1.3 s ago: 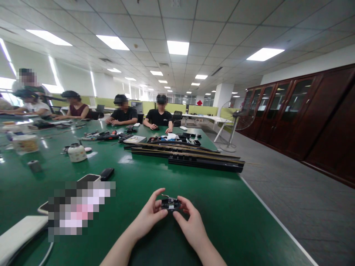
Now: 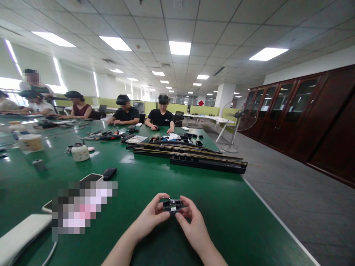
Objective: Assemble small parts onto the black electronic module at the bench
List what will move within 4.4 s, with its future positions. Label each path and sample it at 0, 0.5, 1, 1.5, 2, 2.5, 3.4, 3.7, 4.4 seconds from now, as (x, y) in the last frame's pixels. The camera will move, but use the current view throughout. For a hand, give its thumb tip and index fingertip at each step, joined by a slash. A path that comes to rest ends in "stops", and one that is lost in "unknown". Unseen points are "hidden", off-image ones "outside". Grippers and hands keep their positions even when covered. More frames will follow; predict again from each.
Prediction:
small dark gray part: hidden hidden hidden hidden hidden hidden hidden (182, 204) (189, 199)
right hand: (178, 214)/(180, 197) (178, 213)/(180, 197) (178, 213)/(180, 198) (178, 213)/(179, 198) (178, 212)/(179, 198) (178, 215)/(178, 199) (179, 213)/(178, 206) (182, 207)/(182, 201) (188, 202)/(189, 196)

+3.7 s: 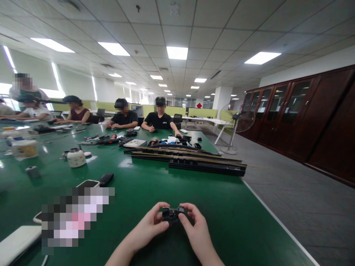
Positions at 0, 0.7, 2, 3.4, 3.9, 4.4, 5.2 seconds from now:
small dark gray part: (181, 210) (187, 205) (189, 204) (188, 204) (186, 204) (178, 212) hidden
right hand: (180, 214)/(181, 207) (187, 208)/(188, 201) (190, 206)/(192, 199) (189, 206)/(191, 200) (186, 208)/(186, 201) (178, 219)/(176, 210) (177, 227)/(172, 221)

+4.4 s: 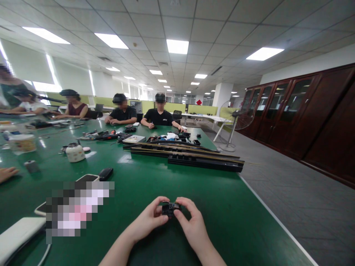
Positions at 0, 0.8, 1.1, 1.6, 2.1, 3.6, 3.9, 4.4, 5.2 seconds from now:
left hand: (169, 218)/(170, 203) (169, 221)/(170, 207) (170, 221)/(170, 207) (169, 219)/(170, 206) (169, 216)/(169, 203) (167, 213)/(169, 196) (167, 213)/(168, 196) (165, 215)/(168, 196) (166, 211)/(167, 196)
right hand: (177, 212)/(174, 203) (176, 219)/(171, 213) (177, 219)/(172, 214) (175, 221)/(171, 216) (174, 218)/(172, 205) (175, 213)/(176, 198) stops

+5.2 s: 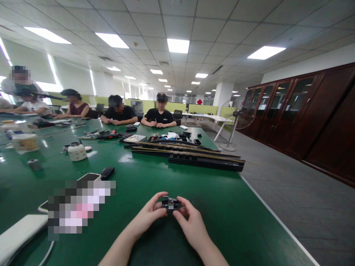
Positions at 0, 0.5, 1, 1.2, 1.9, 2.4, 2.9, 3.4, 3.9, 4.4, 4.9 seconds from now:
left hand: (167, 209)/(168, 194) (166, 211)/(168, 194) (166, 214)/(169, 194) (167, 214)/(168, 197) (169, 215)/(169, 196) (169, 215)/(169, 200) (169, 216)/(169, 202) (170, 218)/(170, 203) stops
right hand: (176, 212)/(176, 198) (176, 212)/(176, 198) (176, 211)/(176, 198) (176, 211)/(176, 198) (176, 213)/(177, 196) (176, 210)/(177, 197) (175, 214)/(175, 200) (174, 217)/(172, 210) (174, 218)/(172, 212) (174, 218)/(172, 212) (179, 208)/(178, 201)

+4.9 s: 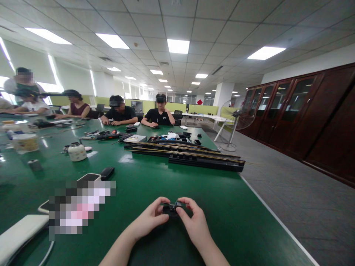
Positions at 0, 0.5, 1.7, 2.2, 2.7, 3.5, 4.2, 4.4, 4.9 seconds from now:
small dark gray part: (180, 205) (182, 201) (191, 194) (191, 195) (190, 195) (179, 201) hidden hidden hidden
right hand: (179, 208)/(178, 201) (181, 204)/(182, 198) (191, 196)/(193, 193) (192, 196)/(194, 193) (191, 195)/(192, 193) (180, 205)/(179, 198) (175, 219)/(171, 213) stops

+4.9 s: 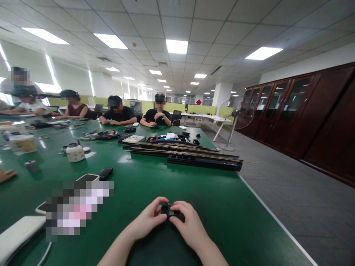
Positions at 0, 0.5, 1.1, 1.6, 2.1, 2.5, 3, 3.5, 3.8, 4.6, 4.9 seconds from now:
left hand: (167, 216)/(169, 203) (166, 213)/(167, 198) (167, 212)/(167, 198) (166, 212)/(166, 197) (166, 208)/(166, 195) (160, 196)/(165, 195) (162, 199)/(166, 197) (163, 202)/(166, 197) (163, 203)/(166, 197) (161, 207)/(166, 197) (162, 207)/(167, 197)
right hand: (173, 218)/(169, 211) (175, 214)/(173, 200) stops

